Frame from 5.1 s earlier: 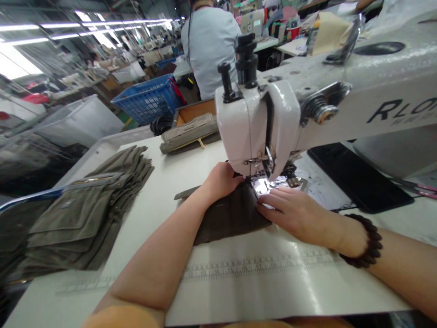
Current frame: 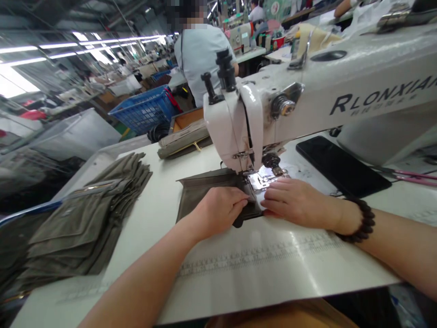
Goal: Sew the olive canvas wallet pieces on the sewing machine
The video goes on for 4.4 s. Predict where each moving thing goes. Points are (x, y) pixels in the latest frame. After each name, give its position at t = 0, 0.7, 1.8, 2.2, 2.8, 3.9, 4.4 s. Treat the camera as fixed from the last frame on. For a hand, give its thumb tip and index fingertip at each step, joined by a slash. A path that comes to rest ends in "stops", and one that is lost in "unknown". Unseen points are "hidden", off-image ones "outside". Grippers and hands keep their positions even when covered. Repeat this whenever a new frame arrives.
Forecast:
olive canvas zip wallet: (213, 194) (213, 197) (213, 196) (212, 191) (211, 179) (205, 172) (245, 245)
left hand: (246, 201)/(252, 201) (254, 214)/(256, 213) (253, 217)/(255, 214) (249, 213)/(254, 207) (244, 200)/(248, 195) (236, 182)/(239, 181) (244, 213)/(243, 199)
right hand: (264, 210)/(268, 208) (267, 221)/(273, 222) (270, 206)/(255, 202) (269, 202)/(254, 198) (266, 201)/(253, 197) (265, 201)/(254, 196) (273, 211)/(260, 208)

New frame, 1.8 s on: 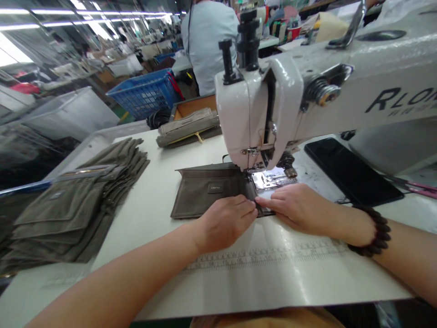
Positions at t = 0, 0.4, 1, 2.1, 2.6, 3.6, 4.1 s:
olive canvas zip wallet: (213, 190) (212, 185) (212, 172) (206, 165) (244, 245) (235, 232) (235, 240)
left hand: (254, 217)/(256, 213) (251, 212)/(255, 206) (245, 198)/(250, 193) (239, 178)/(242, 177) (244, 211)/(244, 196) (268, 298)/(268, 261) (250, 296)/(265, 279)
right hand: (273, 206)/(256, 201) (272, 202)/(256, 197) (269, 201)/(255, 195) (267, 200)/(256, 194) (275, 212)/(262, 208) (291, 268)/(290, 271) (299, 308)/(283, 295)

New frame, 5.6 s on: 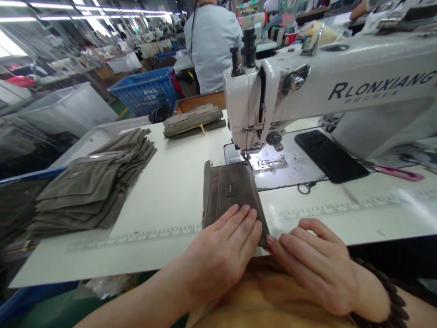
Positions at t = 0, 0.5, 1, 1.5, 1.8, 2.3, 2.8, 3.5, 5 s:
olive canvas zip wallet: (232, 200) (238, 205) (236, 202) (237, 206) (236, 198) (230, 180) (228, 167) (226, 160) (219, 146)
left hand: (252, 247)/(262, 228) (209, 210)/(204, 189) (223, 196)/(223, 188) (223, 199)/(220, 191) (223, 193)/(220, 188) (219, 180)/(217, 176) (216, 166)/(213, 163) (240, 185)/(250, 185) (240, 162)/(242, 166)
right hand: (285, 257)/(270, 250) (290, 253)/(276, 247) (292, 256)/(272, 253) (289, 252)/(277, 262) (281, 235)/(273, 247) (265, 215)/(265, 219) (257, 186)/(260, 198) (258, 188)/(253, 188) (253, 185)/(250, 178)

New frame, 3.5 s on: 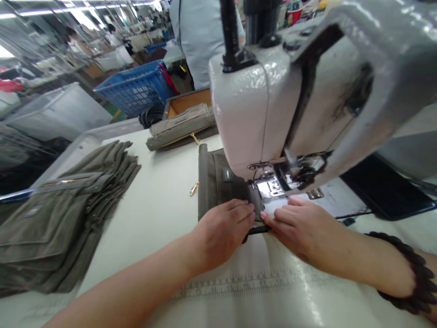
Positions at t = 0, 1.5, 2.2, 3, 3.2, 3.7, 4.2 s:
olive canvas zip wallet: (227, 184) (217, 163) (225, 239) (223, 224) (219, 222) (216, 221) (214, 203)
left hand: (248, 225)/(261, 220) (245, 186)/(247, 188) (267, 245)/(262, 210) (264, 234)/(260, 206) (271, 253)/(262, 217) (263, 248)/(269, 229) (257, 221)/(262, 208)
right hand: (273, 227)/(265, 223) (266, 225)/(260, 209) (280, 224)/(269, 222) (289, 223)/(276, 226) (293, 232)/(278, 222) (294, 251)/(284, 243) (283, 221)/(271, 216)

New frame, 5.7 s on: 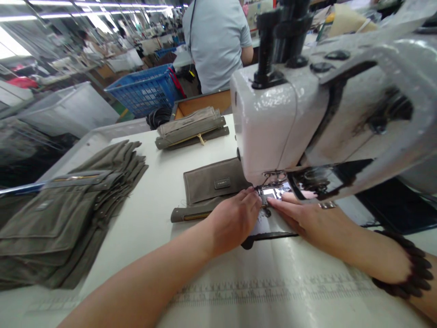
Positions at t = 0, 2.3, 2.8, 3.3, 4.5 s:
olive canvas zip wallet: (218, 190) (187, 124) stops
olive canvas zip wallet: (46, 207) (46, 207) (48, 222) outside hidden
left hand: (256, 212)/(262, 199) (74, 186)/(68, 168) (59, 235)/(56, 223) unknown

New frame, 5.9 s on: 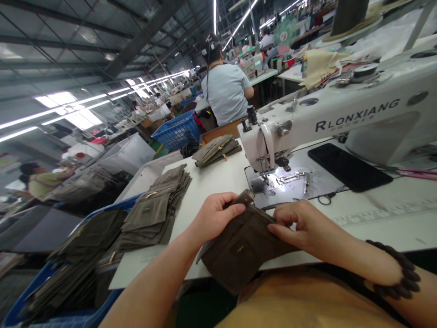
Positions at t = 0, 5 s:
olive canvas zip wallet: (240, 244) (248, 196)
right hand: (270, 227)/(291, 237) (281, 198)/(272, 197)

